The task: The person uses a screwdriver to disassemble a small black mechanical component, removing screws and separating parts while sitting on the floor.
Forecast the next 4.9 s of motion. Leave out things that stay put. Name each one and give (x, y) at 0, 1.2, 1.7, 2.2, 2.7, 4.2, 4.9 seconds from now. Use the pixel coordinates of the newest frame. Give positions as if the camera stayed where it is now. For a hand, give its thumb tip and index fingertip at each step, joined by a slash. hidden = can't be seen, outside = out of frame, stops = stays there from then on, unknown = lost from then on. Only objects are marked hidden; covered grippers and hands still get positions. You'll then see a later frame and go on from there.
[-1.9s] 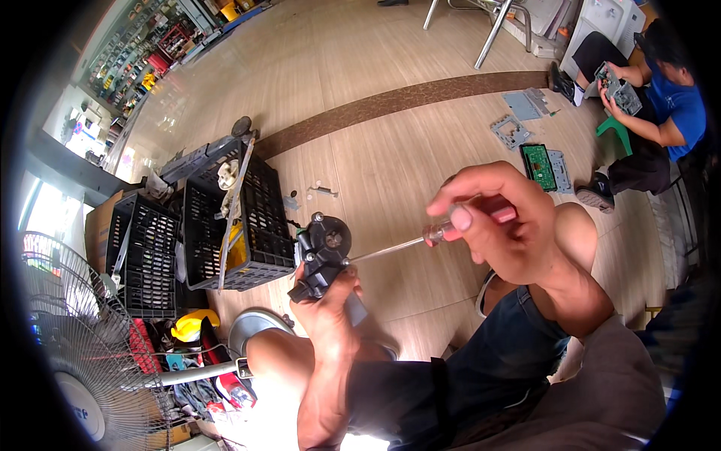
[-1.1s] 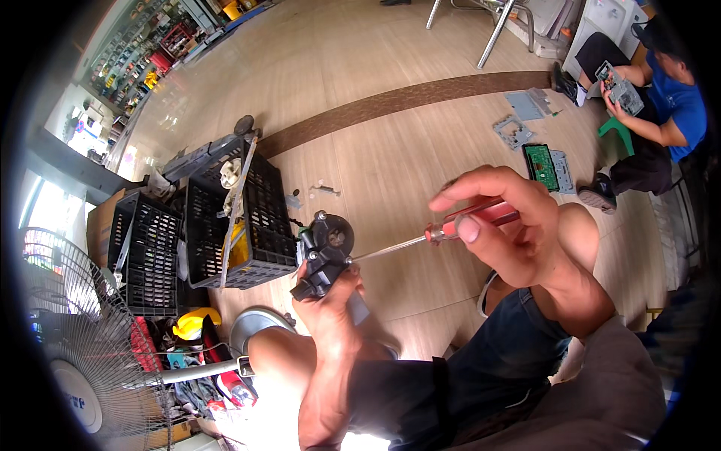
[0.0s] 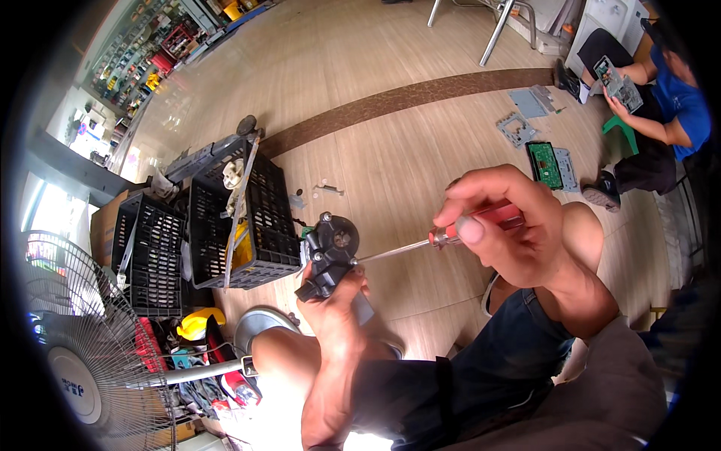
red-handled screwdriver: (439, 239) (443, 237) (430, 238) (421, 234) (416, 240) stops
black motor and gear assembly: hidden (327, 261) (317, 266) stops
right hand: (462, 225)/(451, 189) (450, 225)/(446, 189) (420, 240)/(430, 200) (414, 238)/(418, 201) (413, 245)/(418, 203) (415, 247)/(421, 212) (414, 247)/(415, 212)

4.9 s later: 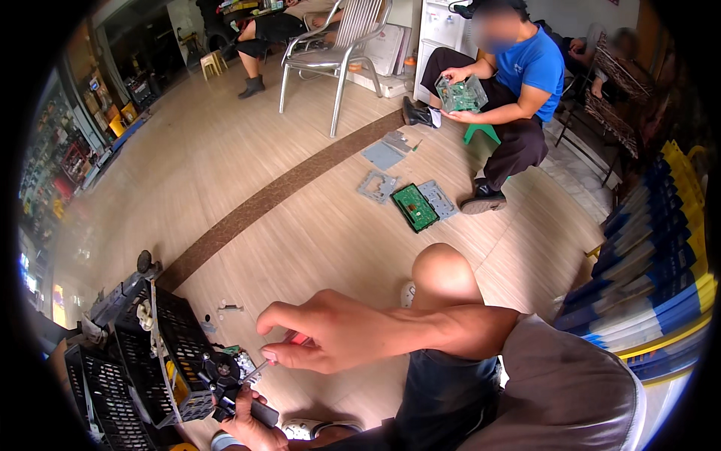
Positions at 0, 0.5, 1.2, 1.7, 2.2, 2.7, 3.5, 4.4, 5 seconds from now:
red-handled screwdriver: (276, 352) (276, 351) (279, 359) (282, 357) (281, 360) (277, 362) (279, 360) (293, 355) (288, 362)
left hand: (245, 388)/(227, 381) (244, 387)/(225, 380) (247, 387)/(228, 379) (248, 387)/(229, 378) (254, 386)/(234, 380) (253, 387)/(235, 379) (251, 385)/(234, 379) (260, 377)/(244, 374) (260, 381)/(244, 378)
right hand: (277, 358)/(267, 331) (279, 355)/(266, 328) (283, 366)/(264, 332) (281, 364)/(268, 330) (288, 360)/(274, 329) (287, 363)/(269, 329) (291, 366)/(268, 329) (309, 351)/(284, 315) (310, 356)/(283, 333)

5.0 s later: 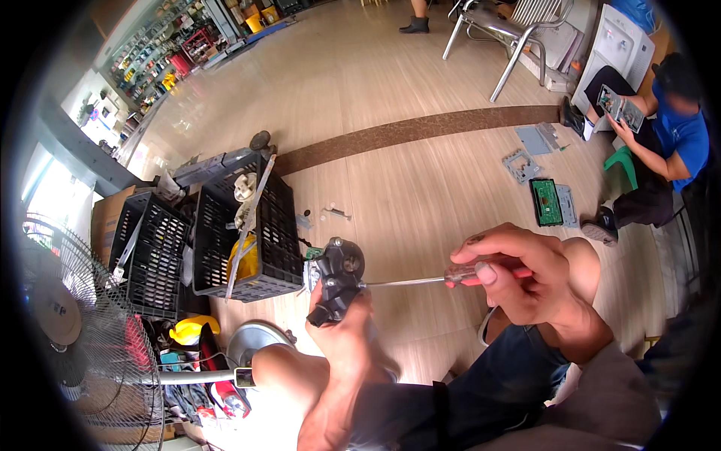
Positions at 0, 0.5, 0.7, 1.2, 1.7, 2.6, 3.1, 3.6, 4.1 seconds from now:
right hand: (473, 281)/(468, 246) (467, 286)/(466, 256) (471, 270)/(463, 245) (463, 282)/(468, 264) (460, 290)/(481, 244) (462, 299)/(475, 262) (461, 301)/(466, 267) (466, 294)/(467, 266) (458, 294)/(466, 259)

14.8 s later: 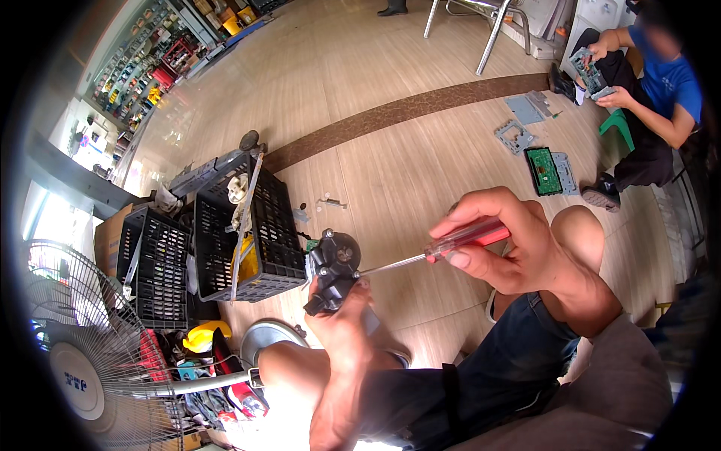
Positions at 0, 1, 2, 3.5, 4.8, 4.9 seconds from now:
right hand: (454, 255)/(449, 218) (446, 264)/(447, 220) (449, 278)/(446, 232) (444, 268)/(461, 249) (453, 263)/(466, 234) (454, 262)/(466, 233)

